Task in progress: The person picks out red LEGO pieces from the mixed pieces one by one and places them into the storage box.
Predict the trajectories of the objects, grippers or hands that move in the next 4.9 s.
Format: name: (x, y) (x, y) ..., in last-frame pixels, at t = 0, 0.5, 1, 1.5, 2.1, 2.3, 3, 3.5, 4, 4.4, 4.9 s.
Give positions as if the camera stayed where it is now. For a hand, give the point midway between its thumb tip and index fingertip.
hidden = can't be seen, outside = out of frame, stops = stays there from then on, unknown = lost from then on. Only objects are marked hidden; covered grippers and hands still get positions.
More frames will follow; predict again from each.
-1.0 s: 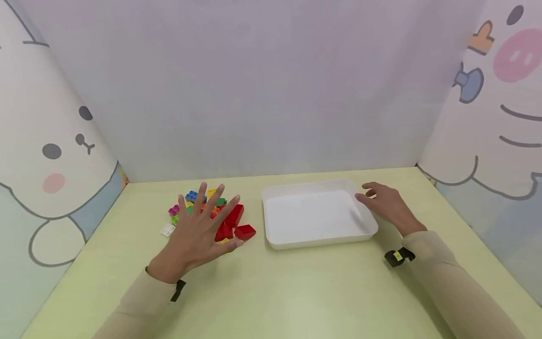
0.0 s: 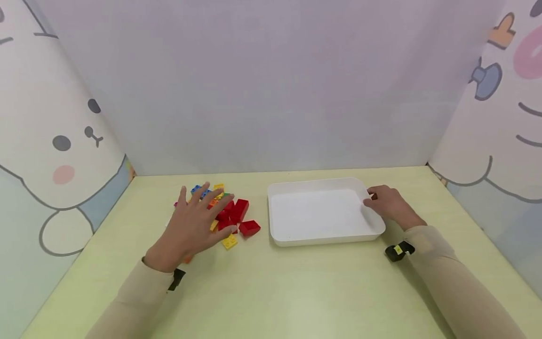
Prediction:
medium red LEGO brick: (249, 228) (249, 228) (249, 228) (249, 228) (254, 228) (252, 224) (277, 187) (286, 183) (312, 181) (321, 178) (340, 178)
left hand: (241, 212) (254, 217) (264, 223) (268, 225) (259, 232) (260, 226) (290, 190) (295, 190) (319, 185) (326, 183) (346, 181)

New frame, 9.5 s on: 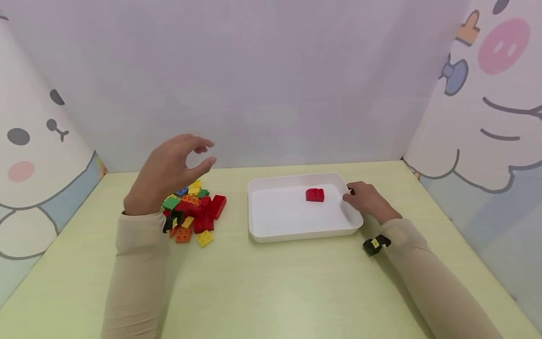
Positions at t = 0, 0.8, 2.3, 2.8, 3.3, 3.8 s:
long red LEGO brick: (217, 206) (217, 206) (231, 205) (249, 178) (266, 177) (281, 172)
left hand: (221, 157) (233, 195) (242, 206) (262, 180) (281, 177) (293, 172)

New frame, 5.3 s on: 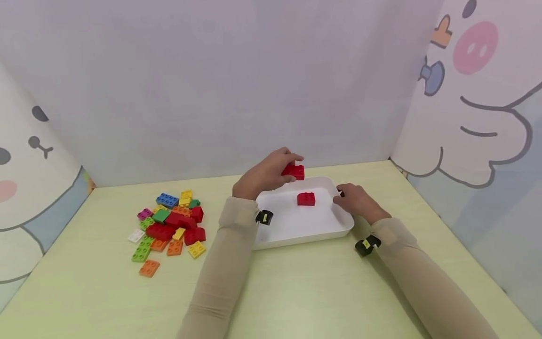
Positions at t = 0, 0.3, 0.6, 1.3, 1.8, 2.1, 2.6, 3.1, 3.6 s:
long red LEGO brick: (292, 172) (291, 178) (286, 189) (283, 197) stops
left hand: (304, 171) (301, 180) (297, 190) (293, 197) (293, 198) (293, 198) (293, 196) (292, 172) (250, 179)

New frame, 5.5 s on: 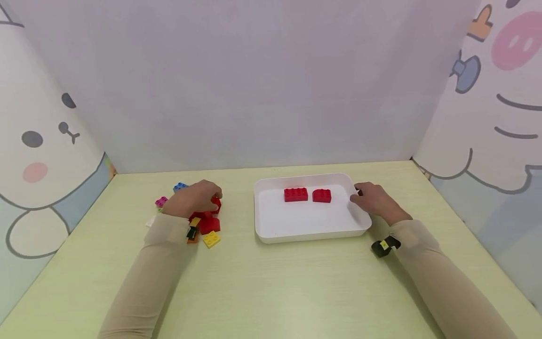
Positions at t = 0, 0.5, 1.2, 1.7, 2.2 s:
small red LEGO brick: (216, 203) (225, 206) (241, 178) (243, 173) (281, 167)
left hand: (226, 204) (234, 209) (252, 182) (255, 177) (289, 172)

